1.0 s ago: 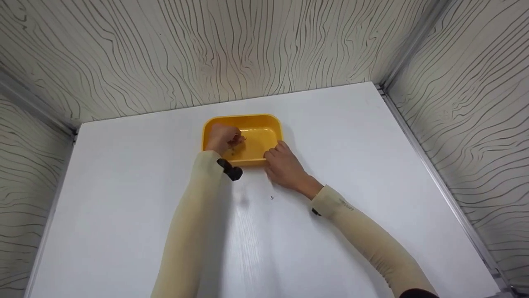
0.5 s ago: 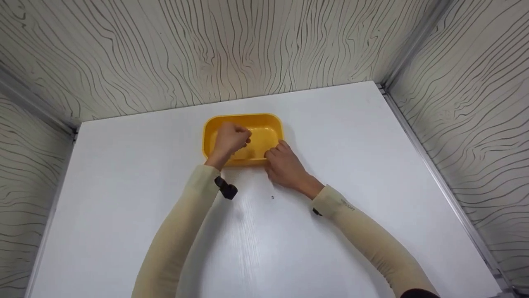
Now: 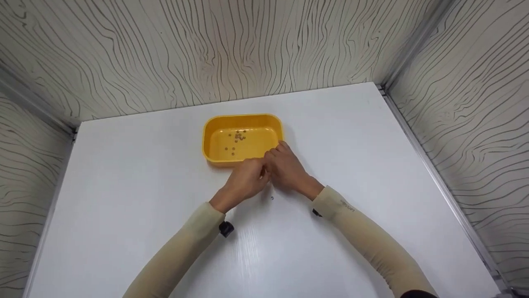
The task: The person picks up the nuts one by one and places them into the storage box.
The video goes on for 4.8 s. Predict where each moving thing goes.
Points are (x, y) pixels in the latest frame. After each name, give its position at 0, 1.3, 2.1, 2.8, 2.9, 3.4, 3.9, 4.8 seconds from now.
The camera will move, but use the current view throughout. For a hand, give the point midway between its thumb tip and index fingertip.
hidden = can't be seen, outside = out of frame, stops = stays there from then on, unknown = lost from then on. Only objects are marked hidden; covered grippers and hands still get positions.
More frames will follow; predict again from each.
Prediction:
small metal nut: (272, 198) hidden hidden hidden hidden hidden (264, 169) hidden
left hand: (276, 180) (275, 203) (278, 205) (276, 206) (274, 206) (277, 201) (271, 175) (247, 134)

